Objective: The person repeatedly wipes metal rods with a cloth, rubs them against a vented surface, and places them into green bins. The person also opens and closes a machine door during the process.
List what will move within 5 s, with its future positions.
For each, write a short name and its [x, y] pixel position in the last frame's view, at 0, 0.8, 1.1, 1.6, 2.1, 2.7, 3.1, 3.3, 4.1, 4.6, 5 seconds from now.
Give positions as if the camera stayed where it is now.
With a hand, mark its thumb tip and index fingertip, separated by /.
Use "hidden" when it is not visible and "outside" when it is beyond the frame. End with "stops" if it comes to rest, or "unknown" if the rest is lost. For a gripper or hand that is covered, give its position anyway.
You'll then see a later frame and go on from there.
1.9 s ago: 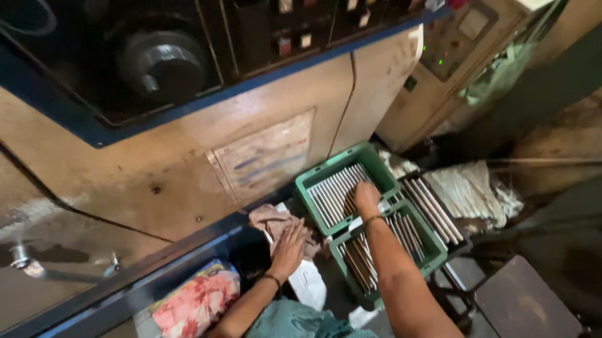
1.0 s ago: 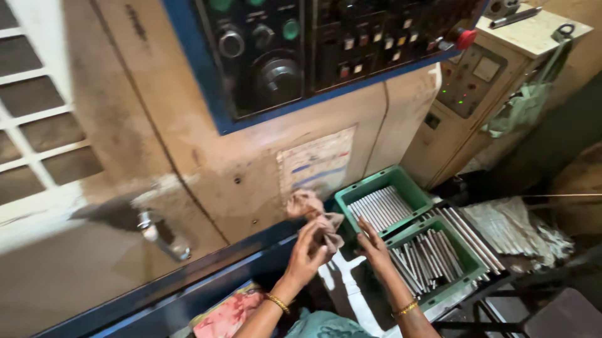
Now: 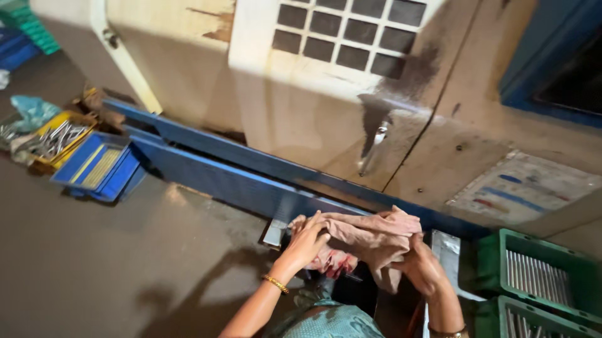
dusty pink cloth: [369, 240] [309, 257] [315, 257] [317, 244] [319, 184] [263, 143] [258, 133] [294, 143] [375, 201] [403, 233] [409, 231]
left hand: [331, 237]/[328, 221] [318, 252]/[314, 233] [310, 267]/[314, 246] [335, 257]/[344, 245] [329, 203]/[333, 194] [276, 143]/[279, 138] [260, 128]/[261, 121] [298, 172]/[304, 166] [371, 206]/[376, 194] [399, 230]/[401, 218] [406, 223]/[410, 214]
right hand: [416, 230]/[388, 232] [303, 263]/[305, 240] [332, 269]/[330, 231] [319, 246]/[318, 222] [313, 186]/[305, 186] [262, 160]/[264, 156] [299, 125]/[296, 119] [300, 143]/[304, 135] [369, 213]/[377, 203] [527, 320]/[543, 329] [533, 323]/[540, 333]

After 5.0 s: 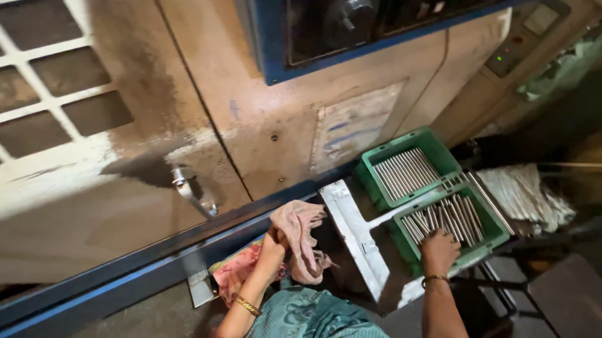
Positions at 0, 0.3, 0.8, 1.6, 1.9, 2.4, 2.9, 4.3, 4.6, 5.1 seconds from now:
dusty pink cloth: [301, 237] [293, 237] [245, 244] [200, 260] [125, 321] outside outside outside outside [95, 288]
steel rod: hidden hidden hidden [202, 230] [109, 302] [68, 295] outside outside [38, 289] [205, 259]
left hand: [293, 233]/[290, 217] [285, 228]/[284, 215] [242, 230]/[245, 216] [208, 221]/[216, 218] [107, 289]/[127, 278] outside outside outside [26, 282]/[28, 270] [158, 241]/[155, 243]
right hand: [431, 228]/[438, 230] [425, 224]/[439, 228] [422, 234]/[433, 234] [232, 225]/[218, 220] [145, 301]/[128, 289] [99, 291]/[87, 291] outside outside [89, 313]/[85, 295] [229, 287]/[228, 276]

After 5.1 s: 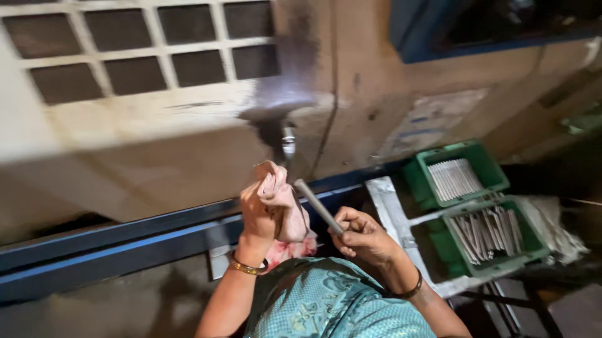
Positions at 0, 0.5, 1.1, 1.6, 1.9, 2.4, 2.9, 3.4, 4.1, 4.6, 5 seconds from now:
dusty pink cloth: [280, 202] [404, 220] [463, 206] [463, 206] [463, 206] [463, 206] [463, 206] hidden hidden hidden hidden
steel rod: [321, 209] [504, 193] [496, 170] [421, 161] [377, 174] [357, 181] [313, 169] [311, 153] [283, 11] [253, 22] [252, 19]
left hand: [285, 185]/[280, 187] [383, 190]/[377, 186] [474, 180]/[479, 164] [393, 166]/[389, 153] [348, 177]/[340, 168] [344, 189]/[345, 185] [277, 184]/[276, 184] [309, 133]/[306, 126] [228, 28]/[217, 10] [232, 34]/[233, 25] [241, 39]/[230, 20]
right hand: [346, 235]/[338, 228] [517, 225]/[511, 213] [512, 200]/[502, 193] [451, 163]/[448, 155] [403, 178]/[403, 166] [360, 184]/[368, 174] [338, 166]/[339, 159] [306, 167]/[299, 160] [291, 7]/outside [285, 12]/outside [280, 14]/outside

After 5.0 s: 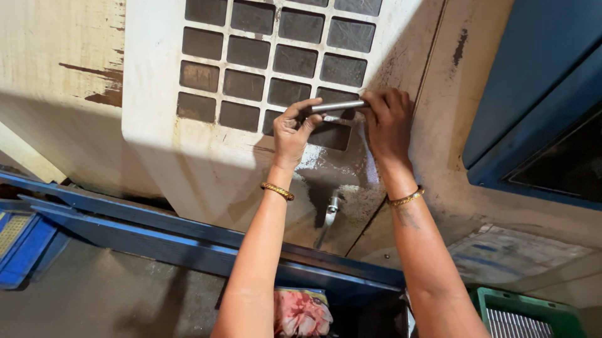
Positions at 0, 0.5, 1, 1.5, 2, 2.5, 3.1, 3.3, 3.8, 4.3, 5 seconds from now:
steel rod: [336, 106] [329, 110] [327, 116] [318, 106] [324, 104] [328, 101] [342, 97] [338, 117] [365, 133] [371, 129] [368, 129]
left hand: [319, 118]/[318, 102] [295, 101]/[297, 95] [295, 98]/[300, 94] [294, 99]/[282, 78] [295, 102]/[288, 93] [303, 102]/[288, 91] [317, 103]/[301, 99] [314, 103]/[307, 85] [334, 111]/[332, 84] [315, 117]/[300, 76] [282, 96]/[244, 68]
right hand: [362, 108]/[364, 96] [371, 123]/[370, 112] [363, 137]/[365, 131] [354, 128]/[354, 118] [358, 122]/[361, 114] [367, 114]/[369, 102] [361, 89]/[360, 87] [320, 112]/[312, 107] [345, 121]/[354, 107] [358, 118]/[365, 104] [351, 115]/[362, 106]

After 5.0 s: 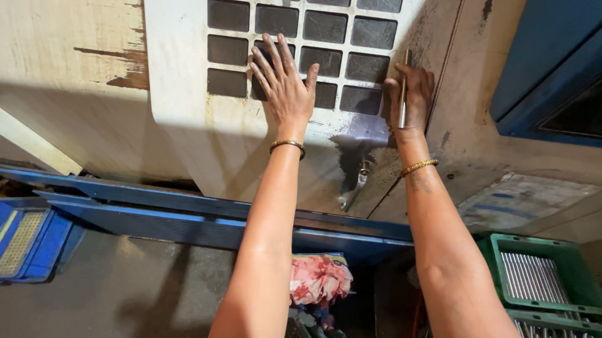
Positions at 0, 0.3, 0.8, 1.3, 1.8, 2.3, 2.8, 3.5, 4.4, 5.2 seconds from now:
steel rod: [404, 89] [400, 90] [400, 90] [399, 91] [399, 90] [382, 97] [384, 97] [379, 101] stops
left hand: [316, 63]/[277, 36] [313, 65]/[281, 38] [313, 64]/[278, 37] [316, 66]/[284, 36] [327, 74]/[312, 40] [348, 105]/[345, 62] [348, 102]/[345, 61] [345, 99]/[337, 58] [335, 86]/[329, 52] [352, 117]/[346, 87]
right hand: [385, 77]/[397, 66] [382, 81]/[393, 68] [382, 82]/[393, 69] [381, 82]/[392, 70] [379, 82]/[392, 70] [363, 98]/[371, 73] [362, 97]/[373, 68] [357, 103]/[365, 75] [355, 109]/[361, 81] [357, 103]/[364, 78]

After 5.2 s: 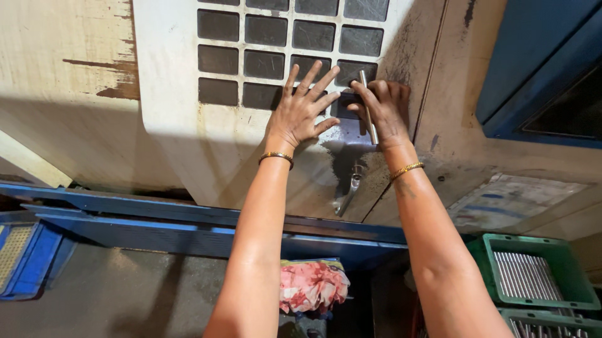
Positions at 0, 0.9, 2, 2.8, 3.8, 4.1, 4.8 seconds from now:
steel rod: [369, 107] [370, 106] [376, 109] [388, 107] [337, 196] [350, 196] [359, 200]
left hand: [343, 122]/[336, 93] [337, 104]/[322, 59] [325, 104]/[316, 71] [331, 144]/[322, 119] [319, 211]/[326, 203] [329, 229]/[337, 206] [326, 224]/[338, 212]
right hand: [348, 109]/[354, 84] [349, 107]/[359, 79] [355, 105]/[363, 87] [365, 102]/[374, 88] [354, 184]/[351, 168] [368, 181]/[371, 159] [370, 186]/[353, 182]

